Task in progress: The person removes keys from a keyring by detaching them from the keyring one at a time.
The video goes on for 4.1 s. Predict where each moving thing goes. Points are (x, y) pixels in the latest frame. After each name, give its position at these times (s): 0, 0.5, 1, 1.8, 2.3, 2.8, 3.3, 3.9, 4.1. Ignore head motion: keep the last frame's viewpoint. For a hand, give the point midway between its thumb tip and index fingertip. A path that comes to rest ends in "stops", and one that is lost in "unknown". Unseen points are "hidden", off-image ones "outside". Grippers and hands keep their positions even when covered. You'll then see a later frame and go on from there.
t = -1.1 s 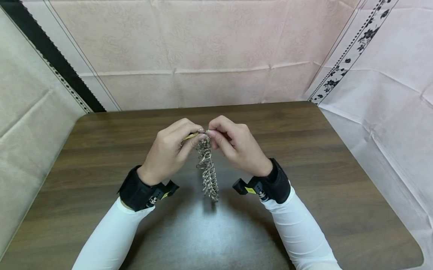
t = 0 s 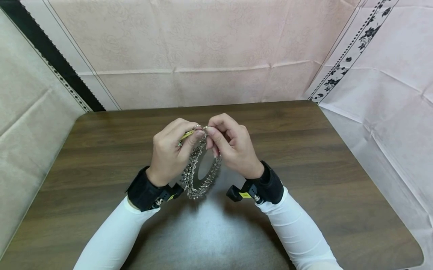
large metal keyring disc with clips: (202, 166) (201, 165) (207, 170) (209, 171) (209, 171) (210, 173) (207, 171) (203, 174) (203, 174)
key with yellow tag: hidden hidden (181, 131) (180, 143) (186, 150) (187, 153) (189, 159) stops
left hand: (200, 130) (198, 129) (192, 127) (181, 132) (184, 142) (184, 144) (185, 151) (193, 144) (198, 135)
right hand: (206, 131) (208, 130) (216, 133) (215, 135) (214, 134) (213, 135) (213, 135) (210, 139) (209, 140)

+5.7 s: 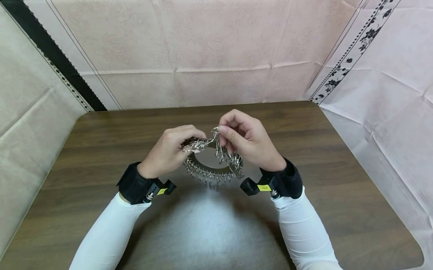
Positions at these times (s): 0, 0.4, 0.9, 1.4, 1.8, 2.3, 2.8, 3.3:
large metal keyring disc with clips: (212, 159) (209, 157) (208, 154) (206, 151) (212, 155) (218, 164) (221, 168) hidden
left hand: (202, 142) (200, 138) (196, 133) (195, 130) (199, 134) (206, 147) (208, 152) unknown
right hand: (218, 132) (221, 136) (220, 135) (225, 143) (228, 139) (231, 147) (230, 150) unknown

